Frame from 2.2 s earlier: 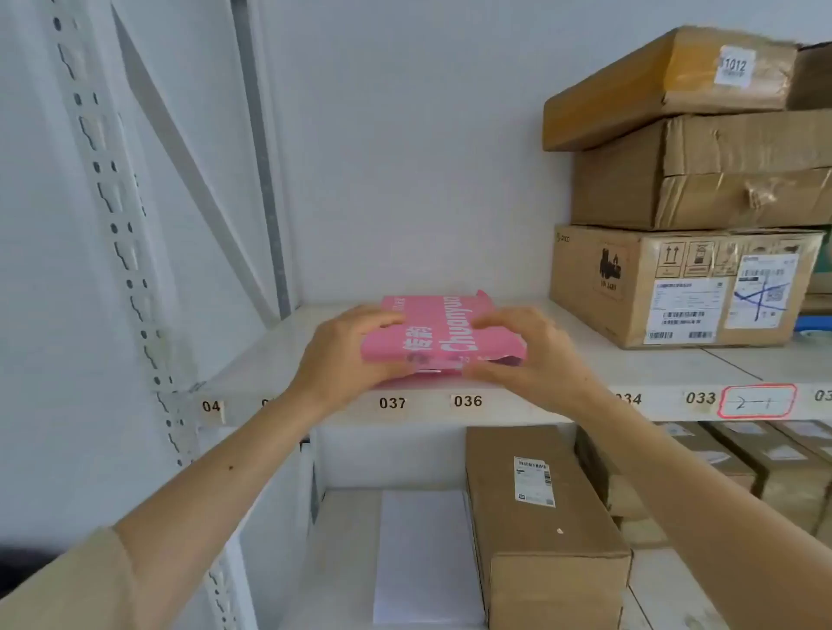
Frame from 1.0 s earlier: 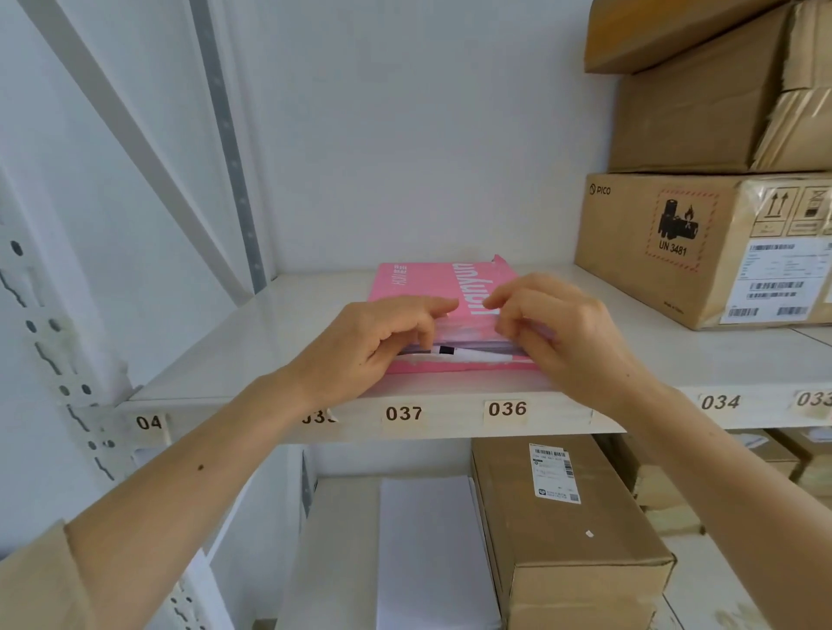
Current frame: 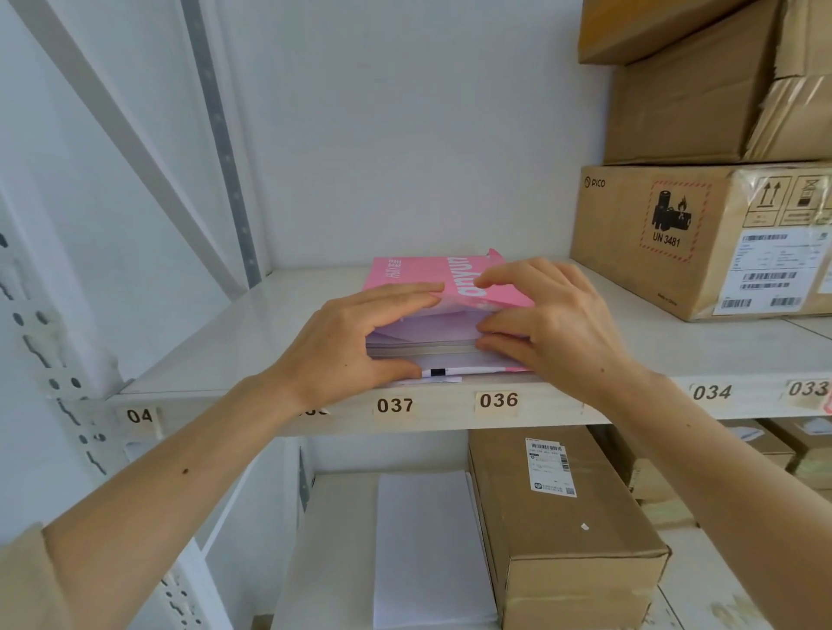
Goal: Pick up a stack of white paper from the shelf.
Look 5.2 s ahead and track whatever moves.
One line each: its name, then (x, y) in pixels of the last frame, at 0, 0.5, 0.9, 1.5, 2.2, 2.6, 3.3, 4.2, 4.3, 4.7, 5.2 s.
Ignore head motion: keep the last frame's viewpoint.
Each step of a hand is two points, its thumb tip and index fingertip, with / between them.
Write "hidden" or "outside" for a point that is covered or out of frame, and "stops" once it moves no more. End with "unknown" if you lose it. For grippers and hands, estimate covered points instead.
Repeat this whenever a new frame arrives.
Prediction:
pink paper ream package: (437, 309) (438, 309) (438, 308) (439, 307) (440, 306) (440, 307) (453, 313) stops
stack of white paper sheets: hidden hidden (434, 327) (433, 323) (435, 328) (433, 329) (471, 384) (493, 509) (504, 556) outside outside
left hand: (422, 368)/(437, 289) (424, 367)/(436, 285) (423, 367)/(436, 286) (424, 366)/(435, 287) (425, 368)/(436, 285) (425, 366)/(436, 285) (411, 391)/(417, 377) (235, 629)/(359, 541) (289, 510)/(322, 486) outside outside
right hand: (482, 334)/(489, 333) (479, 320)/(484, 330) (481, 317)/(481, 326) (487, 311)/(491, 318) (483, 321)/(483, 326) (483, 312)/(492, 315) (518, 391)/(528, 378) (628, 558)/(630, 555) (657, 593)/(668, 607) outside outside

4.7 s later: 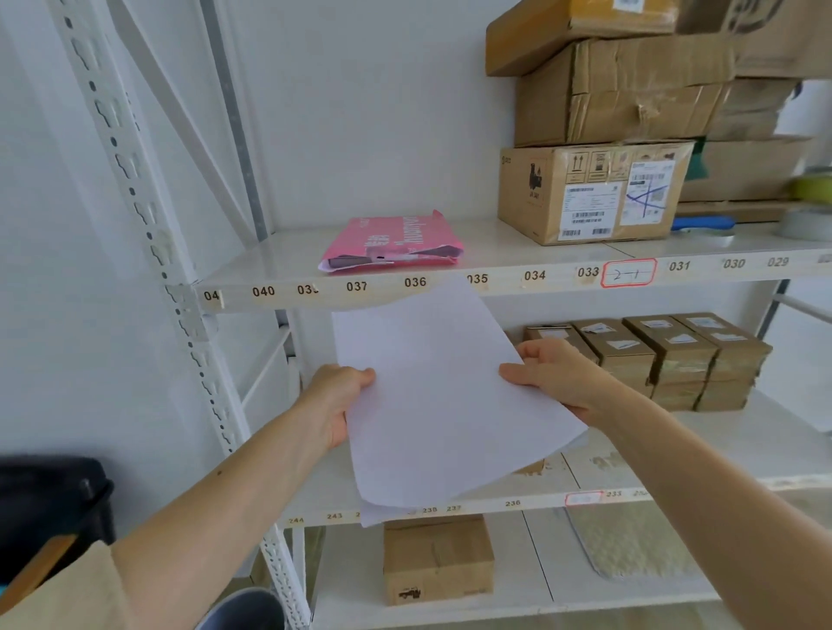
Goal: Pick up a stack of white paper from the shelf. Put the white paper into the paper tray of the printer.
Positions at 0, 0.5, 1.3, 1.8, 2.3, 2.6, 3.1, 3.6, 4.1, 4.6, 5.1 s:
stack of white paper sheets: (439, 396) (632, 418) outside outside outside outside outside outside outside outside outside
left hand: (375, 380)/(376, 378) (554, 390)/(550, 374) outside outside outside outside outside outside outside outside outside
right hand: (502, 371)/(501, 373) (727, 404)/(716, 396) outside outside outside outside outside outside outside outside outside

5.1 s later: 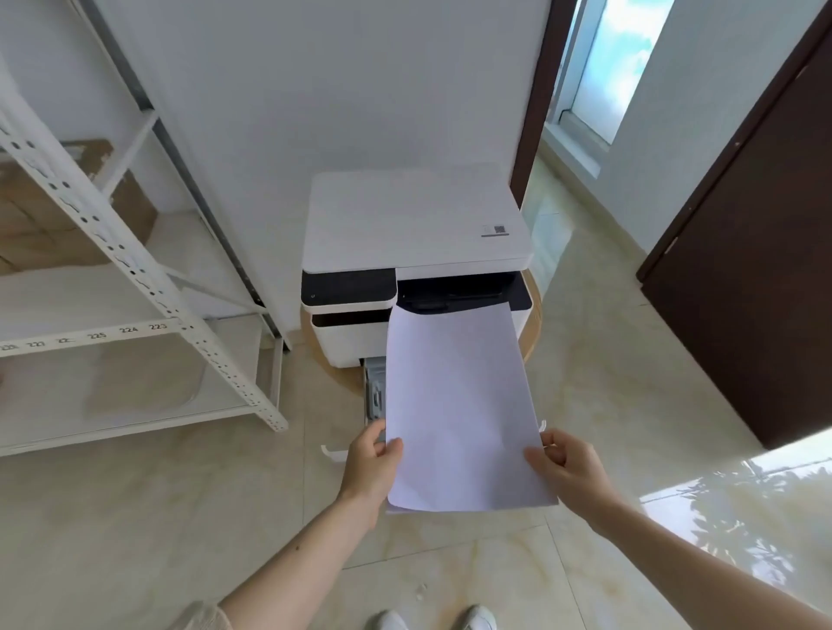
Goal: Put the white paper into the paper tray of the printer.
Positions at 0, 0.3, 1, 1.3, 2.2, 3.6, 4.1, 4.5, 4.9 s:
stack of white paper sheets: (460, 409) (445, 433) (433, 424) (446, 394) (442, 357) (440, 356) (439, 354) (436, 354) (432, 349)
left hand: (398, 444)/(408, 427) (389, 460)/(401, 439) (384, 442)/(391, 429) (390, 429)/(399, 431) (388, 418)/(384, 411) (444, 449)/(443, 426) (445, 447)/(442, 424) (436, 423)/(440, 427) (401, 396)/(391, 387)
right hand: (531, 453)/(531, 461) (524, 472)/(519, 477) (504, 458)/(499, 460) (502, 433)/(502, 435) (491, 408)/(493, 414) (491, 409)/(495, 413) (502, 421)/(502, 405) (499, 417)/(497, 422) (492, 390)/(502, 383)

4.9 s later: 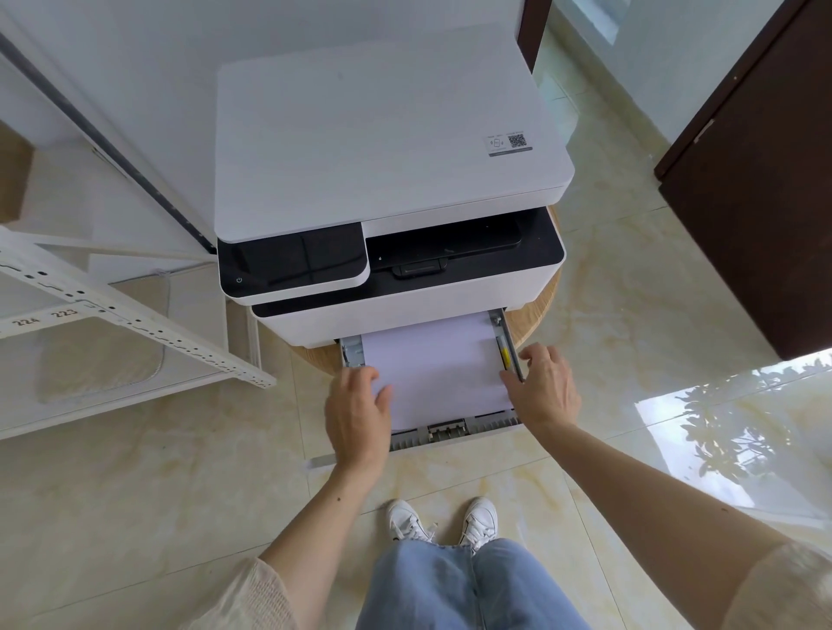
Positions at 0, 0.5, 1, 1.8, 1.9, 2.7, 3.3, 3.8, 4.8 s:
printer paper tray: (435, 384) (436, 386) (436, 387) (438, 386) (437, 386) (436, 383) (429, 360) (426, 348) (423, 338)
left hand: (391, 389)/(377, 379) (360, 384)/(365, 403) (365, 384)/(372, 392) (377, 397)/(360, 381) (383, 410)/(358, 386) (374, 463)/(351, 400) (370, 409)/(329, 379) (365, 381)/(290, 340) (348, 361)/(284, 334)
right hand: (508, 368)/(520, 356) (508, 362)/(505, 369) (506, 361)/(500, 368) (500, 371)/(504, 379) (498, 384)/(504, 383) (513, 431)/(509, 367) (495, 385)/(517, 337) (493, 359)/(538, 304) (494, 336)/(541, 284)

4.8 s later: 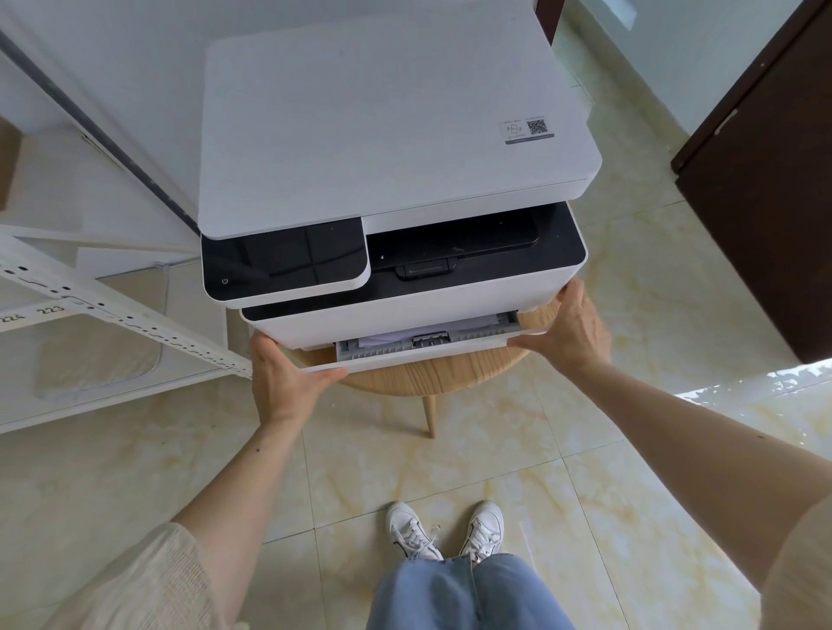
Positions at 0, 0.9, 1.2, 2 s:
left hand: (347, 367)/(278, 336) (337, 371)/(279, 331) (334, 348)/(287, 340) (300, 353)/(279, 354)
right hand: (504, 341)/(556, 286) (510, 337)/(546, 273) (507, 319)/(548, 273) (544, 309)/(553, 289)

